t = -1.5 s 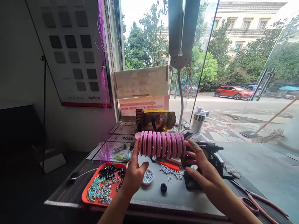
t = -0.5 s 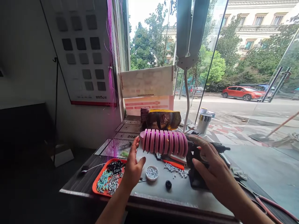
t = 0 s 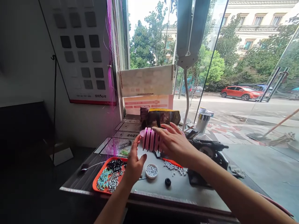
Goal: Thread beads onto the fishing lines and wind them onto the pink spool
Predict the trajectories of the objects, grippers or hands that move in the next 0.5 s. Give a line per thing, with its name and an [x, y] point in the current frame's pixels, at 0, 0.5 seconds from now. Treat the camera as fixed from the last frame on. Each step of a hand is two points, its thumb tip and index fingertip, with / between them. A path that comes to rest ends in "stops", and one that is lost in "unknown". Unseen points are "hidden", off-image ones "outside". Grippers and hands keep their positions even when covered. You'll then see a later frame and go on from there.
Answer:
right hand: [163, 141]/[154, 126] [163, 130]/[154, 122]

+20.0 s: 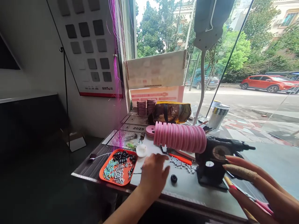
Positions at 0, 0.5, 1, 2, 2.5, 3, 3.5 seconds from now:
stack of empty pink spools: [182, 138] [182, 138] [182, 138] [182, 138] [182, 138] [187, 135] [177, 133]
round black spindle nut: [174, 179] [146, 137] [152, 130] [151, 129] [151, 130] hidden hidden
black winder crank handle: [275, 180] [275, 180] [275, 180] [275, 180] [258, 166] hidden hidden
left hand: [167, 165]/[167, 159] [150, 138]/[149, 136] [154, 128]/[153, 127] [155, 127]/[153, 129] [153, 125]/[152, 127] [170, 144]/[183, 118] [195, 148]/[205, 124]

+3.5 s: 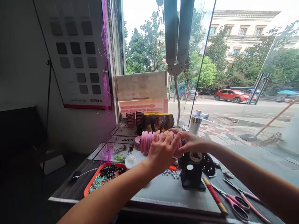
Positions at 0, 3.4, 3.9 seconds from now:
stack of empty pink spools: [160, 142] [167, 144] [167, 144]
left hand: [175, 155]/[180, 134] [144, 136]/[144, 148] [145, 137]/[144, 147]

